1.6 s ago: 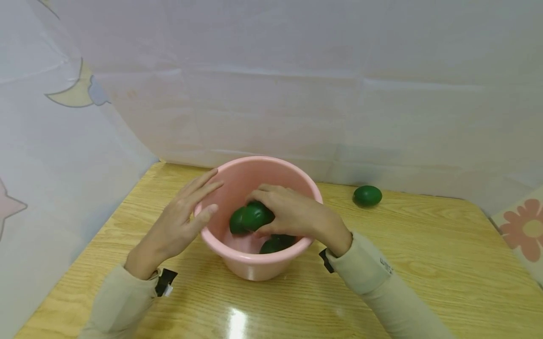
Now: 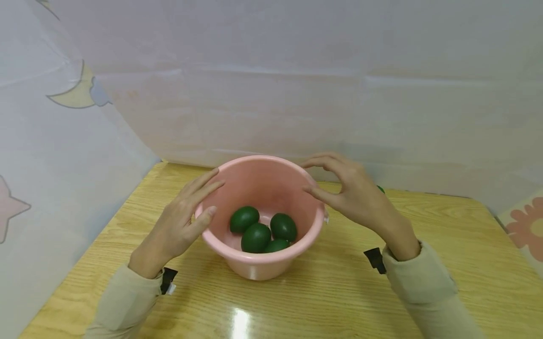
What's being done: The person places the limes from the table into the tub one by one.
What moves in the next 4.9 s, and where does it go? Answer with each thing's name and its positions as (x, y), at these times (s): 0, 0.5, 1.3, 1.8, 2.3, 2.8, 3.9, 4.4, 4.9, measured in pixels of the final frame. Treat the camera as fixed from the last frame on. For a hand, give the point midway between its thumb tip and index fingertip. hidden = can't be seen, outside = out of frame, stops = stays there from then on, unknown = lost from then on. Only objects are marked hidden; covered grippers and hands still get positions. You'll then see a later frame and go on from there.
right hand: (308, 181) (318, 182) (334, 180) (339, 186) (345, 192) (348, 194) (355, 192) (359, 192) (361, 192)

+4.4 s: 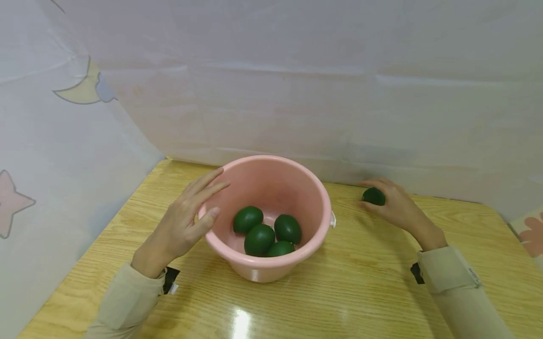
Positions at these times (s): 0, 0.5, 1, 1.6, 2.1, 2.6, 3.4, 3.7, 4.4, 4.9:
right hand: (365, 195) (368, 195) (371, 196) (372, 198) (372, 201) (374, 202) (377, 202) stops

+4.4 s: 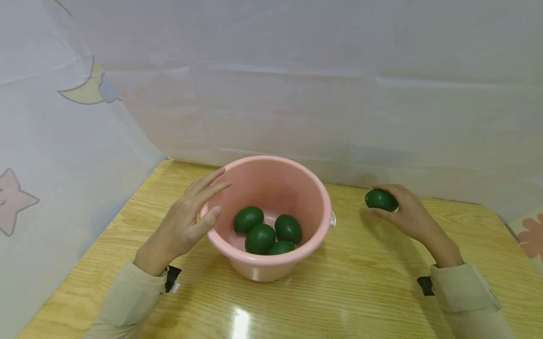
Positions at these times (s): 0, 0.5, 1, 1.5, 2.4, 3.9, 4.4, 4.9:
green lime: (381, 200) (381, 200) (380, 199) (377, 199) (371, 195) (335, 183) (318, 183) (300, 185)
right hand: (378, 200) (377, 200) (375, 200) (373, 200) (366, 198) (332, 188) (312, 189) (295, 188)

